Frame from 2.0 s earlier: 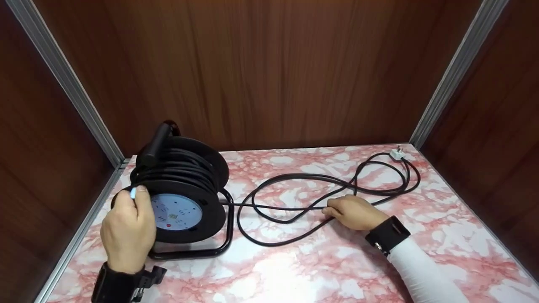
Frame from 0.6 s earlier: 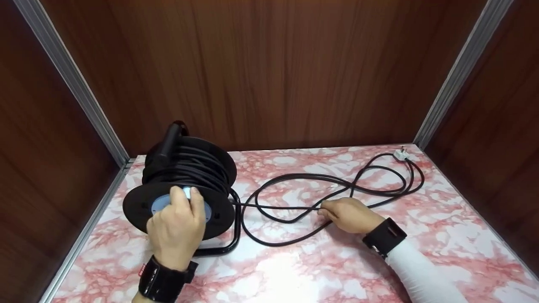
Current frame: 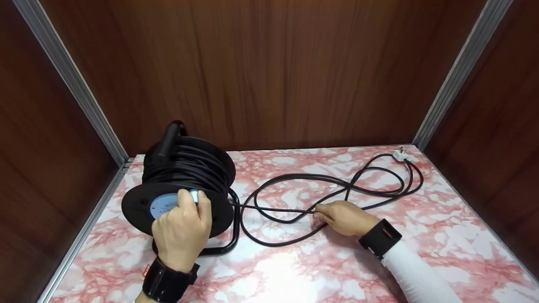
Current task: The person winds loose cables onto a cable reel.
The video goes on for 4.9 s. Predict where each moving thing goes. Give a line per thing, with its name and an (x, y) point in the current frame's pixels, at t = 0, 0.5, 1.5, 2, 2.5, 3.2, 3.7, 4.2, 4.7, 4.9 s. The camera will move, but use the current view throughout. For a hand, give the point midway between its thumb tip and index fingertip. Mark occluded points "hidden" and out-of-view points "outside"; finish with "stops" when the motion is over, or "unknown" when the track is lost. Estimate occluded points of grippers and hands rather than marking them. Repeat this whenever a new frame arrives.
black power cable with white plug: (319, 210) (319, 209) (319, 210) (325, 205) (328, 203) (336, 195) (334, 196) (340, 196) stops
left hand: (199, 197) (211, 200) (220, 209) (224, 212) (231, 222) (225, 235) (215, 239) (205, 242) (198, 243) (196, 243)
right hand: (322, 216) (322, 214) (323, 214) (331, 207) (334, 204) (342, 196) (342, 197) (353, 197) (351, 203) (352, 199)

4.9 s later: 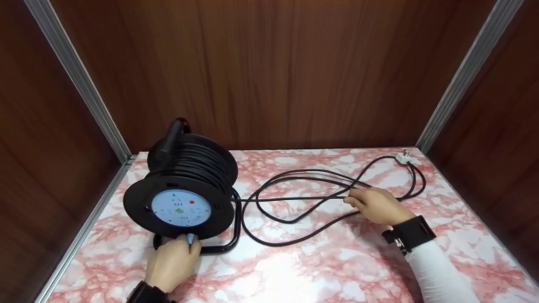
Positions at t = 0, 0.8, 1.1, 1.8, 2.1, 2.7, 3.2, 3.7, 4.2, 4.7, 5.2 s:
black power cable with white plug: (342, 198) (342, 208) (344, 201) (344, 204) (345, 197) (348, 190) (350, 191) (352, 201) (348, 202) (346, 205) (347, 192)
left hand: (197, 241) (177, 237) (166, 236) (155, 233) (153, 230) (147, 228) (146, 227) (143, 225) (137, 210) (142, 199) (143, 198)
right hand: (353, 200) (352, 212) (356, 203) (357, 204) (361, 200) (365, 192) (371, 194) (371, 204) (361, 205) (356, 208) (362, 195)

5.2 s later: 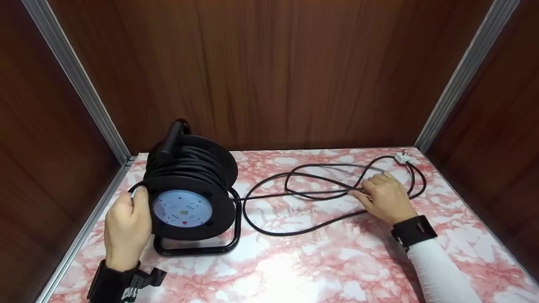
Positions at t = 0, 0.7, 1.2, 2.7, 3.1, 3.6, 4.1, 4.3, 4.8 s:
black power cable with white plug: (347, 191) (352, 202) (351, 202) (350, 206) (350, 196) (351, 193) (351, 194) (351, 197) (352, 201)
left hand: (143, 197) (147, 197) (161, 194) (207, 201) (211, 203) (221, 208) (233, 221) (233, 224) (231, 230)
right hand: (362, 194) (373, 201) (369, 202) (364, 205) (365, 197) (367, 195) (363, 196) (362, 198) (364, 200)

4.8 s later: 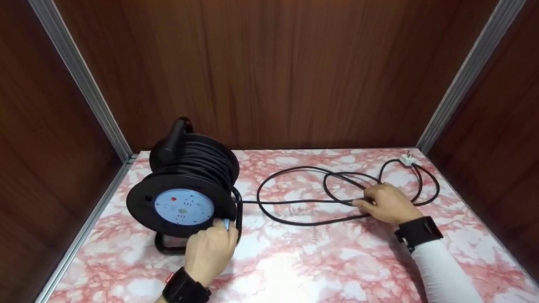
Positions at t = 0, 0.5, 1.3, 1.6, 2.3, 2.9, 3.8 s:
black power cable with white plug: (353, 200) (354, 196) (356, 196) (357, 194) (361, 202) (360, 203) (367, 173)
left hand: (232, 227) (228, 231) (219, 235) (217, 237) (204, 240) (191, 241) (189, 242)
right hand: (364, 200) (366, 197) (370, 197) (372, 194) (373, 201) (370, 202) (371, 163)

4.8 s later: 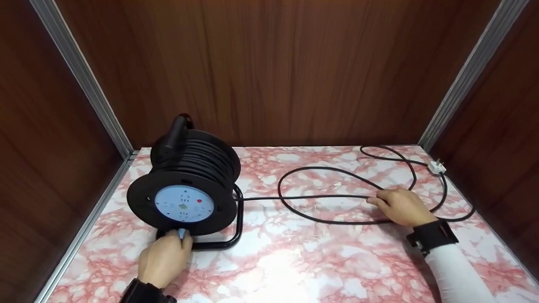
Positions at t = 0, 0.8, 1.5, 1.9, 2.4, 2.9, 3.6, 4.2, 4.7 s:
black cable reel with blue socket face: (186, 180) (186, 183) (186, 182) (192, 175) stops
left hand: (189, 236) (187, 236) (192, 237) (203, 230) (206, 225) (192, 222) (172, 213) (163, 211) (153, 202)

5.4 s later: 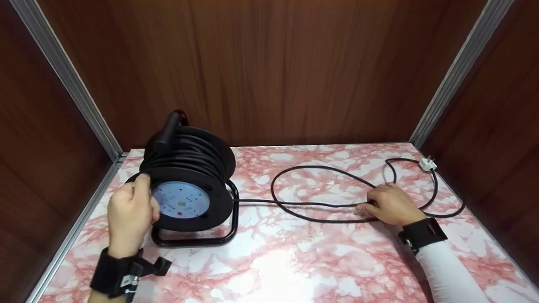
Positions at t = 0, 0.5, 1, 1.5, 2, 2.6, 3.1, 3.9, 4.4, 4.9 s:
black power cable with white plug: (360, 205) (356, 203) (355, 201) (354, 201) (355, 198) (361, 195) stops
left hand: (155, 185) (176, 180) (198, 185) (211, 189) (224, 197) (230, 214) (220, 229) (208, 231) (204, 231) (187, 232)

